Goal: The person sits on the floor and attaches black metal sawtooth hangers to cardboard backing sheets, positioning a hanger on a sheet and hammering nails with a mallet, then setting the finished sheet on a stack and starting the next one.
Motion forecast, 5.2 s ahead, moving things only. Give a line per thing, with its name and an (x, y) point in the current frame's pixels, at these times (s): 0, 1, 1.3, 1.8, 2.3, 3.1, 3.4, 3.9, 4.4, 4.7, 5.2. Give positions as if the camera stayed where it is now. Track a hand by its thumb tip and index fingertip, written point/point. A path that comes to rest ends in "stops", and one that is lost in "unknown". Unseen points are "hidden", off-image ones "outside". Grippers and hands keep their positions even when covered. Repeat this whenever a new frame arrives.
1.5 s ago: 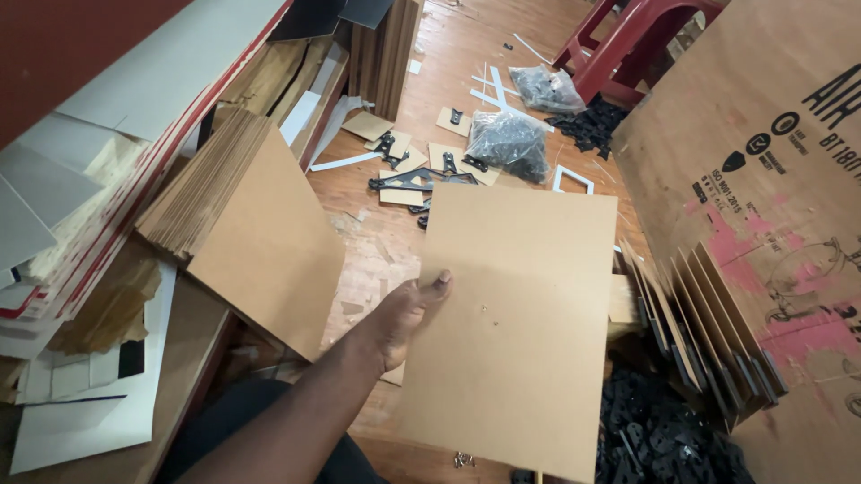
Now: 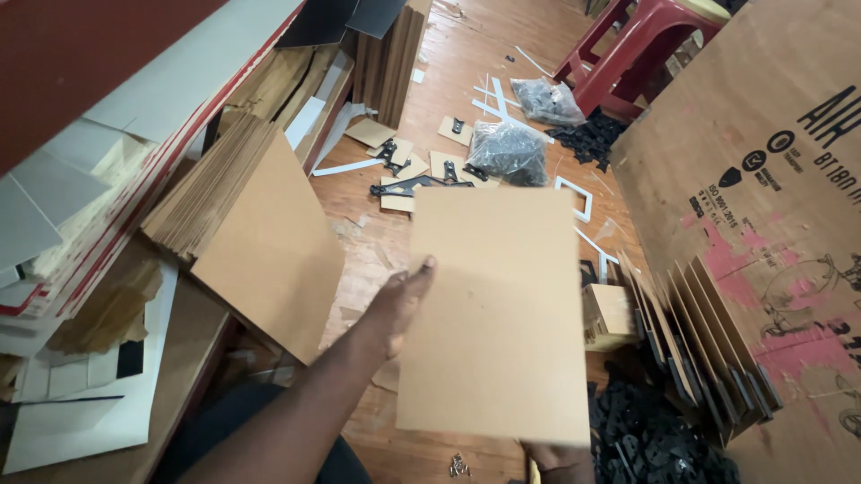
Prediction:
brown cardboard backing sheet: (494, 316) (500, 314) (489, 286) (475, 278) (446, 334) (437, 342) (438, 342) (438, 348) (438, 343) (438, 344) (437, 351)
long black hanger with diamond cutouts: hidden hidden hidden hidden (473, 357) (431, 388) (432, 391) (429, 392) (430, 388) (432, 391) (433, 400)
left hand: (436, 261)/(452, 280) (429, 258)/(452, 270) (432, 258)/(445, 268) (421, 250)/(427, 258) (372, 250)/(369, 246) (424, 344)/(442, 334) (427, 351)/(440, 332) (438, 333)/(444, 326) (428, 341)/(442, 338) (425, 343)/(429, 342) (427, 345)/(429, 345)
right hand: (563, 375)/(531, 362) (552, 381)/(541, 368) (552, 377)/(543, 369) (543, 375)/(534, 350) (485, 418)/(486, 380) (430, 430)/(427, 421) (430, 427)/(428, 419) (431, 424)/(429, 419) (433, 416)/(430, 413) (438, 418)/(434, 415) (471, 468)/(487, 465)

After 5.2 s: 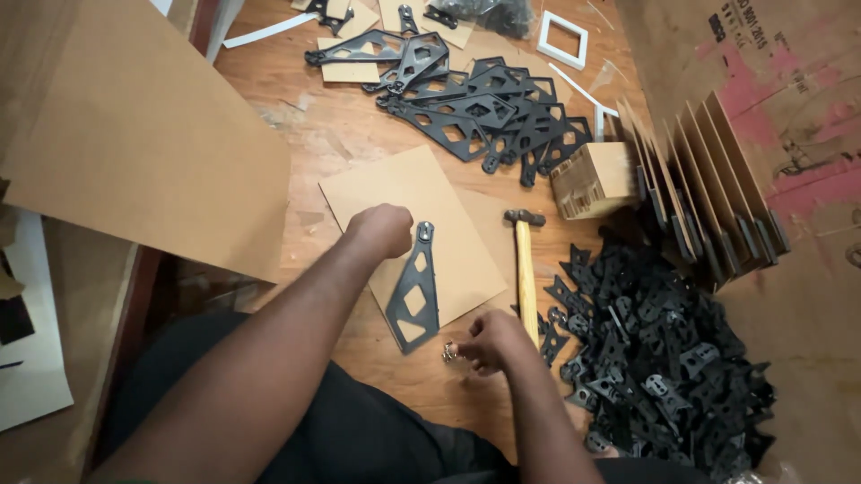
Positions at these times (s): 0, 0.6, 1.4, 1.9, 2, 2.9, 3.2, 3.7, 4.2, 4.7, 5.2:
small metal nail: (453, 352) (466, 278) (429, 221) stops
left hand: (398, 237)/(402, 236) (399, 230)/(402, 229) (404, 247)/(404, 239) (404, 246)/(405, 238) (404, 243)/(406, 238) (404, 245)/(406, 236) (404, 246)/(405, 237) (407, 249)/(405, 236) (413, 253)/(405, 238) stops
right hand: (457, 352)/(472, 347) (470, 273)/(471, 273) (428, 220)/(431, 224) stops

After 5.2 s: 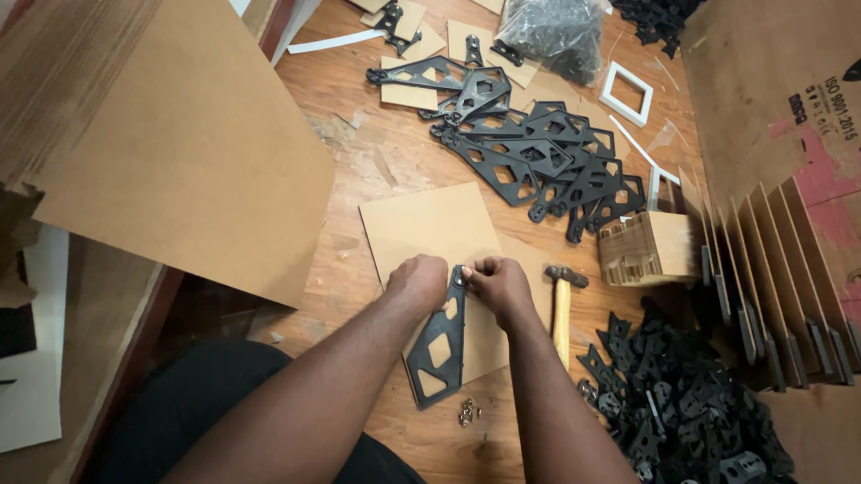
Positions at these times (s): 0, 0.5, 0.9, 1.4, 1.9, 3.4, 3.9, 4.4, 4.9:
brown cardboard backing sheet: (440, 282) (440, 281) (439, 283) (441, 284) (443, 287) (442, 288) (441, 280) (449, 286) (437, 300)
long black hanger with diamond cutouts: (439, 340) (438, 339) (438, 341) (438, 342) (438, 342) (438, 342) (438, 342) (438, 342) (415, 349)
hammer with wooden handle: (561, 340) (561, 340) (561, 340) (558, 348) (544, 331) (534, 324) (488, 329) (577, 357) (569, 386)
left hand: (440, 306)/(432, 287) (441, 308)/(432, 286) (442, 309)/(432, 287) (437, 305)/(431, 287) (439, 304)/(435, 287) (439, 301)/(433, 285) (443, 303)/(435, 284) (443, 309)/(433, 287) (413, 335)/(407, 309)
right hand: (463, 269)/(464, 273) (461, 270)/(465, 273) (463, 270)/(466, 271) (550, 333)/(579, 338) (538, 333)/(533, 342) (513, 325)/(509, 343) (494, 324)/(500, 334) (562, 345)/(577, 352) (502, 348)/(517, 341)

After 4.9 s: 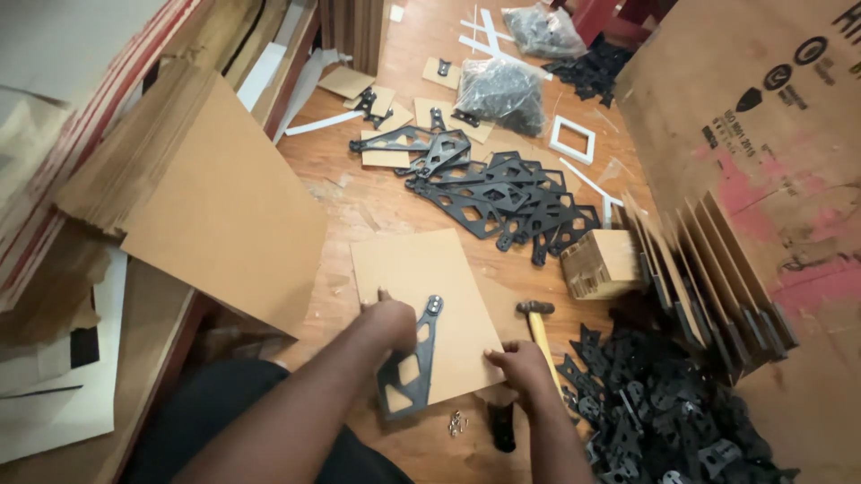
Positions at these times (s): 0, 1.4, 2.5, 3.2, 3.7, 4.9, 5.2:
brown cardboard backing sheet: (425, 316) (415, 300) (452, 238) (435, 300) stops
long black hanger with diamond cutouts: (410, 360) (395, 332) (421, 270) hidden hidden hidden hidden
hammer with wooden handle: (548, 366) (548, 366) (548, 366) (548, 369) (481, 344) (468, 352) (522, 320)
left hand: (406, 345)/(400, 326) (460, 420)/(465, 376) (473, 427)/(468, 379) (422, 341)/(417, 319) (433, 328)/(426, 315) (423, 353)/(435, 317) (435, 324)/(421, 307)
right hand: (489, 353)/(503, 347) (479, 333)/(469, 340) (534, 258)/(532, 270) (537, 371)/(563, 365) (490, 350)/(492, 367) (472, 360)/(482, 368) (514, 337)/(522, 348)

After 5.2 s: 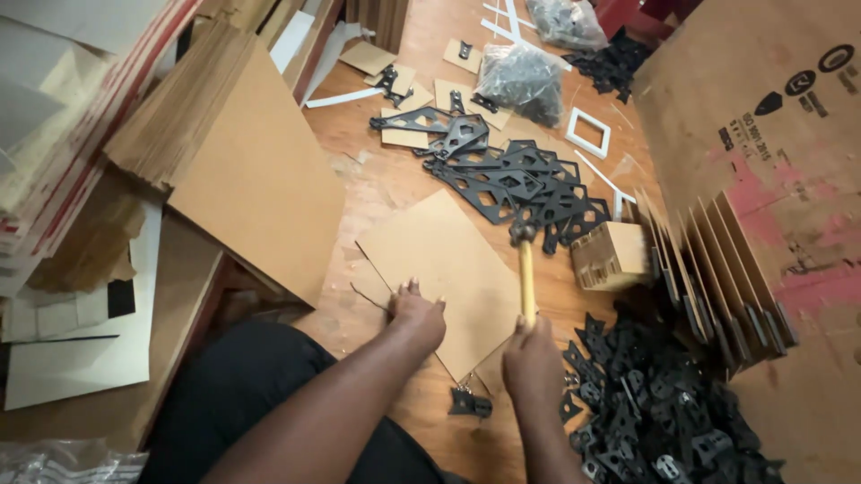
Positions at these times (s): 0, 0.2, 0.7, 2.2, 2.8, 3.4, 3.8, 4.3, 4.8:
brown cardboard backing sheet: (443, 278) (445, 278) (452, 273) (510, 209) (510, 191) (507, 185) (510, 183) stops
long black hanger with diamond cutouts: hidden hidden hidden (505, 295) (510, 290) (495, 275) (511, 287) (519, 290) (504, 278)
hammer with wooden handle: (529, 307) (543, 342) (546, 372) stops
left hand: (440, 307)/(427, 291) (437, 315)/(433, 295) (454, 313)/(438, 284) (475, 242)/(475, 223) (469, 232)/(471, 212) (468, 229)/(471, 210) (472, 232)/(464, 205) (469, 230)/(457, 199) (468, 232)/(470, 215)
right hand: (520, 323)/(526, 335) (535, 344)/(548, 349) (514, 315)/(514, 305) (524, 318)/(510, 326) (530, 305)/(530, 321) (512, 316)/(523, 320) (528, 319)/(540, 325) (539, 324)/(549, 326) (513, 319)/(570, 313)

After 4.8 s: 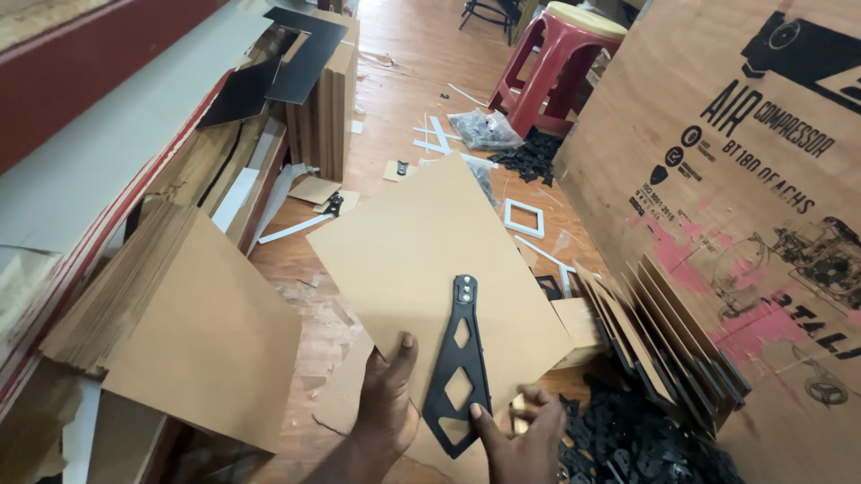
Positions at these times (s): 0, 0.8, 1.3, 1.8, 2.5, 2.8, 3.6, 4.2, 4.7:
brown cardboard backing sheet: (439, 280) (468, 325) (470, 318) (468, 316) (710, 255) (719, 340) stops
brown cardboard backing sheet: (206, 331) (206, 331) (206, 331) (206, 331) (206, 331) (206, 331) (241, 327) (386, 307) (401, 375)
left hand: (408, 336)/(411, 318) (397, 316)/(401, 297) (396, 316)/(415, 309) (380, 305)/(402, 300) (416, 337)/(422, 335) (425, 346)/(424, 346) (178, 348)/(151, 311) (304, 307)/(300, 287) (329, 367)/(322, 354)
right hand: (473, 409)/(525, 391) (572, 390)/(548, 375) (577, 383)/(550, 360) (635, 392)/(557, 377) (780, 362)/(783, 355) (776, 380)/(797, 363) (673, 383)/(665, 373) (638, 401)/(624, 395) (571, 422)/(569, 417)

